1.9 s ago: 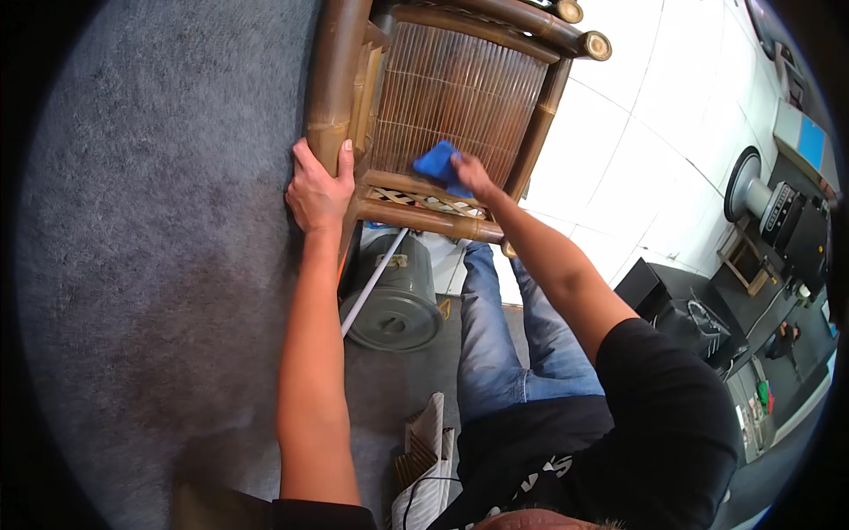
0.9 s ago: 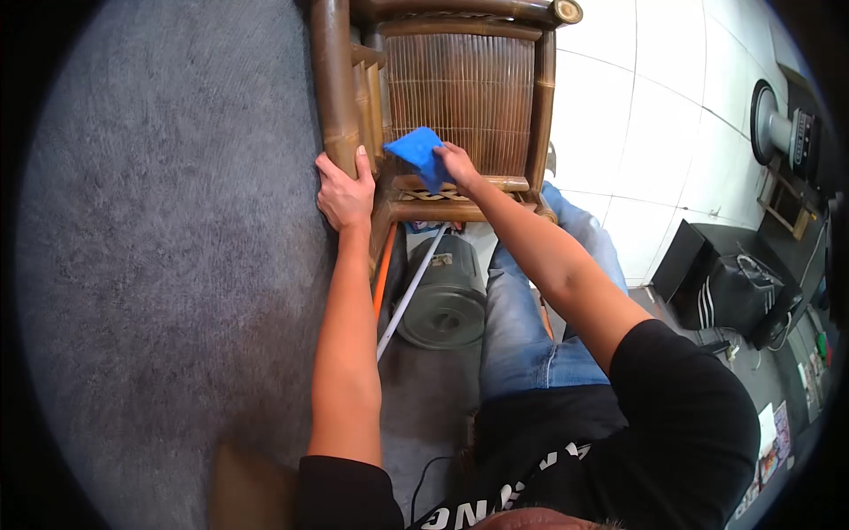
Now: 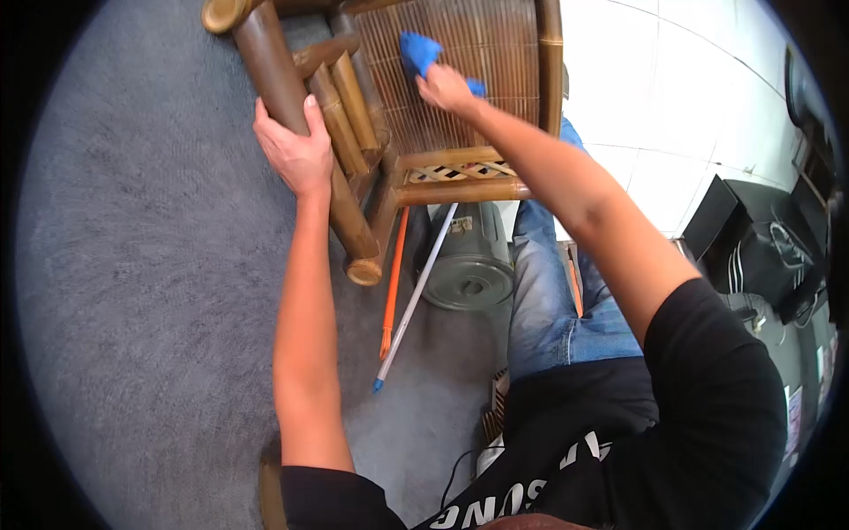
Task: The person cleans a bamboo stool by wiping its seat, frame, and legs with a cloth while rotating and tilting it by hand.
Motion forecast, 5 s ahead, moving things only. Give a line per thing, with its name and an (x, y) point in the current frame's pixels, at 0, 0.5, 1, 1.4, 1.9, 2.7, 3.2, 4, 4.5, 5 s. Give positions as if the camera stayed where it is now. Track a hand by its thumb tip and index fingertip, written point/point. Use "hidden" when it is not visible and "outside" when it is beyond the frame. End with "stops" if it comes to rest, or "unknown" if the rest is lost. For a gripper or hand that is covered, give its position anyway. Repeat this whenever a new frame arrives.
blue cloth: (423, 54) (397, 104) (369, 50) (419, 139) (355, 20) (383, 20) (366, 10) outside outside outside
brown bamboo chair (stool): (431, 86) (394, 93) (386, 106) (383, 96) (380, 86) (367, 81) (374, 74) (379, 75) (386, 71) (386, 72)
left hand: (317, 97)/(265, 98) (310, 101)/(262, 103) (311, 101)/(261, 104) (308, 99)/(258, 103) (304, 100)/(254, 102) stops
right hand: (417, 81)/(423, 72) (400, 140)/(387, 133) (383, 45)/(369, 32) (426, 166)/(414, 156) (352, 32)/(336, 16) (379, 39)/(379, 22) (389, 13)/(363, 11) (508, 14)/outside outside outside

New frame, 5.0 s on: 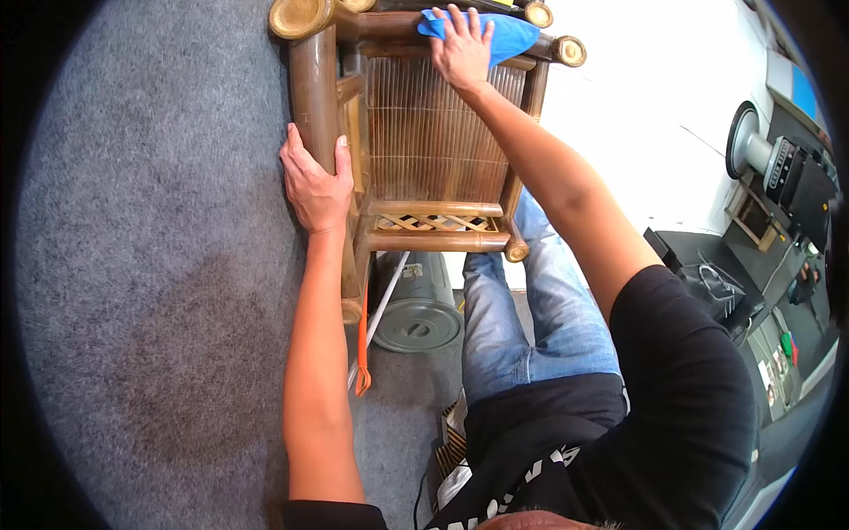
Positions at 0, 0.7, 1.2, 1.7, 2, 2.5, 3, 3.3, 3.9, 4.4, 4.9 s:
blue cloth: (488, 34) (357, 77) (376, 60) (372, 76) (366, 138) (365, 158) (376, 217) (371, 220) (359, 140) (394, 184) (369, 206)
brown bamboo chair (stool): (427, 135) (428, 133) (432, 133) (428, 135) (432, 136) (441, 141) (440, 149) (441, 150) (438, 152) stops
right hand: (431, 37)/(439, 9) (350, 95)/(335, 97) (367, 64)/(359, 80) (363, 75)/(362, 85) (364, 140)/(352, 147) (365, 151)/(364, 172) (383, 220)/(374, 237) (362, 244)/(356, 231) (366, 136)/(363, 145) (397, 191)/(388, 192) (369, 233)/(359, 218)

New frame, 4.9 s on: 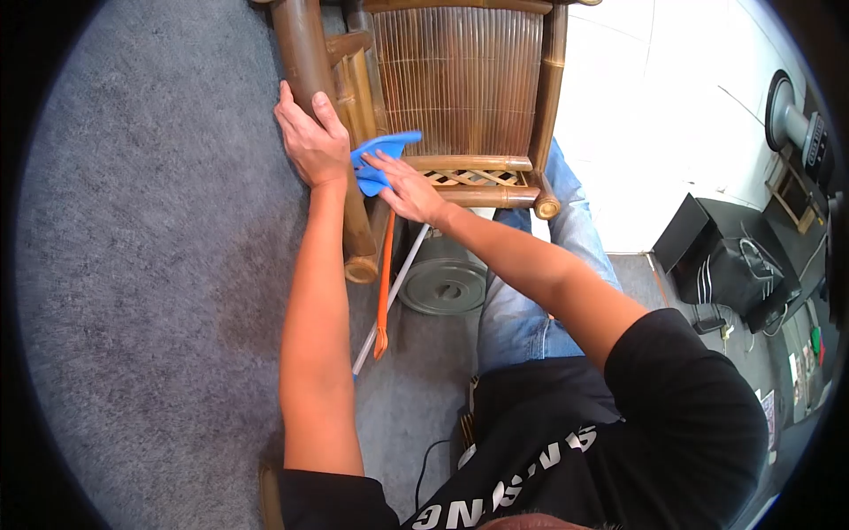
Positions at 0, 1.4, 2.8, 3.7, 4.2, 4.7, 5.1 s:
blue cloth: (378, 158) (384, 189) (382, 105) (392, 102) (390, 57) (405, 88) (392, 77)
brown bamboo chair (stool): (435, 93) (436, 92) (417, 93) (419, 92) (419, 97) (422, 105) (415, 102)
right hand: (378, 185)/(368, 170) (397, 184)/(390, 206) (377, 94)/(375, 111) (401, 138)/(403, 135) (407, 75)/(384, 62) (414, 133)/(397, 115) (406, 86)/(401, 73)

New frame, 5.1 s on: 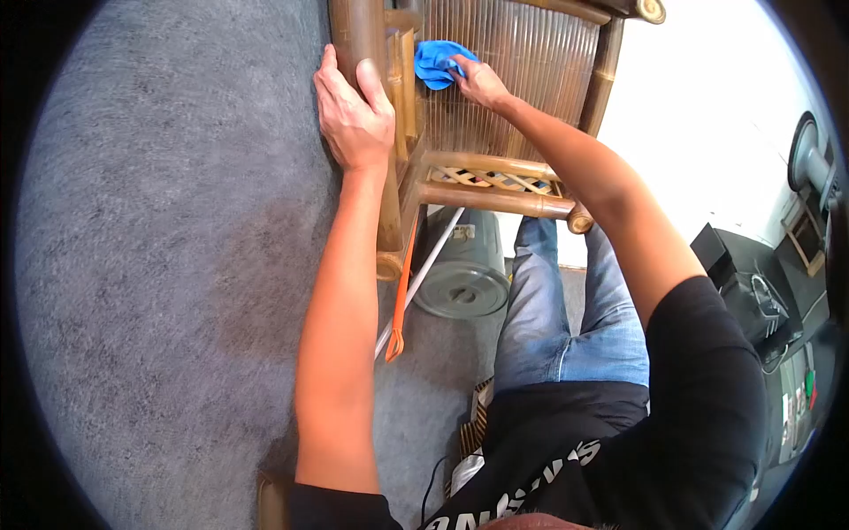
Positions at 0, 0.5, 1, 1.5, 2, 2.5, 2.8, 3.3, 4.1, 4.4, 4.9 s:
blue cloth: (439, 64) (315, 18) (365, 40) outside outside outside outside outside outside outside outside
brown bamboo chair (stool): (480, 90) (481, 75) (479, 68) (482, 58) (491, 34) (515, 54) (531, 77) (536, 93) (518, 30) (487, 13) (471, 3)
left hand: (367, 63)/(335, 51) (358, 80)/(338, 72) (356, 83)/(328, 67) (363, 71)/(327, 59) (370, 67)/(326, 54) (390, 62)/(332, 58) (406, 81)/(349, 81) (395, 78)/(368, 95) outside stops
right hand: (453, 75)/(449, 60) (345, 65)/(310, 44) (400, 38)/(399, 54) outside outside outside outside outside outside outside outside

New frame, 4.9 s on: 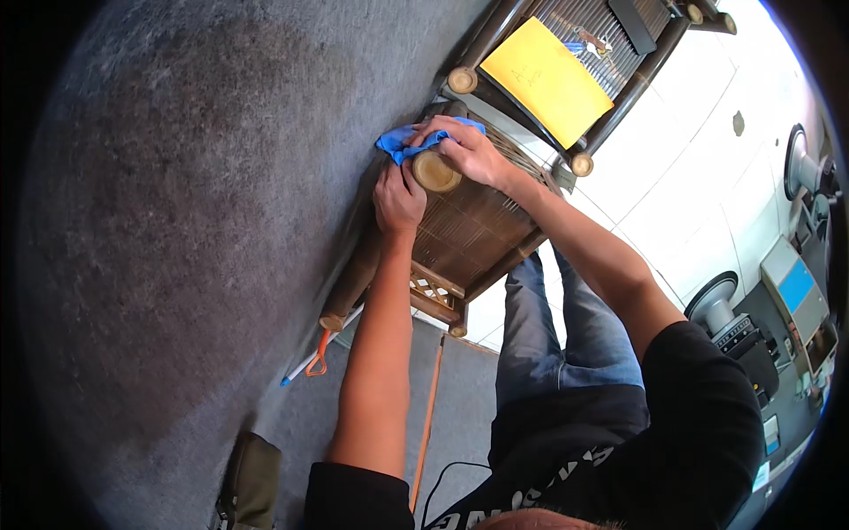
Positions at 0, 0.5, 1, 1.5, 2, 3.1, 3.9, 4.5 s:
blue cloth: (411, 138) (451, 109) (501, 110) (447, 111) (506, 148) (507, 145) (522, 152) (496, 132)
brown bamboo chair (stool): (458, 223) (458, 220) (460, 218) (461, 217) (470, 216) (487, 202) (491, 200) (488, 195)
right hand: (435, 139)/(423, 134) (457, 98)/(458, 87) (526, 101)/(513, 96) (464, 110)/(469, 109) (511, 147)/(516, 148) (515, 159)/(516, 152) (526, 167)/(527, 158) (505, 150)/(509, 134)

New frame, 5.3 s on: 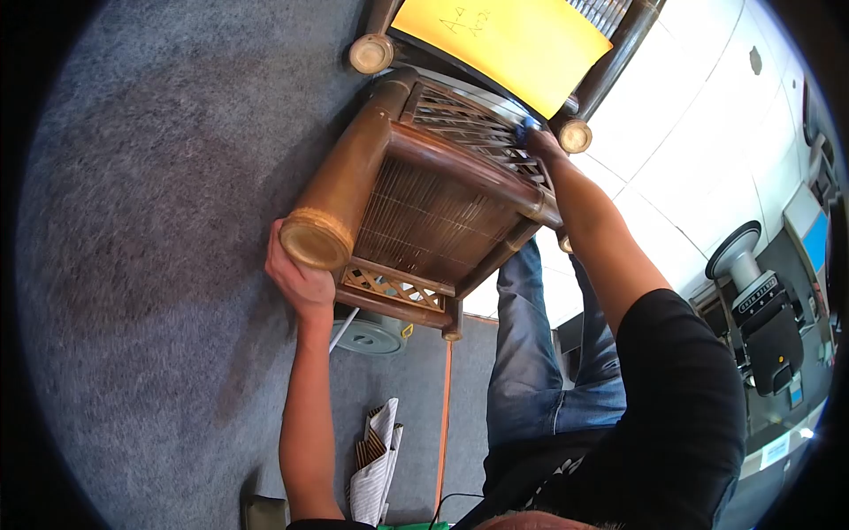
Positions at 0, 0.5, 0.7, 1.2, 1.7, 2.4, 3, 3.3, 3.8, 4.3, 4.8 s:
blue cloth: (527, 131) (434, 89) (526, 134) (434, 102) (423, 114) (559, 174) (552, 177) (547, 177) (524, 128) (551, 171) (401, 107)
brown bamboo chair (stool): (424, 212) (425, 203) (427, 202) (427, 225) (430, 248) (437, 248) (431, 243) (429, 239) (434, 205) (437, 234) (430, 246)
left hand: (301, 235)/(299, 226) (304, 235)/(298, 227) (305, 237)/(298, 226) (296, 235)/(285, 215) (291, 236)/(291, 216) (292, 238)/(295, 218) (291, 235)/(291, 214) (292, 237)/(291, 216) (293, 248)/(285, 227) (295, 238)/(290, 218) (290, 237)/(289, 216)
right hand: (509, 131)/(511, 117) (440, 103)/(440, 86) (504, 134)/(507, 123) (455, 118)/(456, 106) (443, 115)/(439, 113) (570, 188)/(573, 190) (564, 189)/(570, 182) (560, 190)/(565, 184) (516, 136)/(532, 123) (568, 194)/(562, 182) (425, 131)/(422, 116)

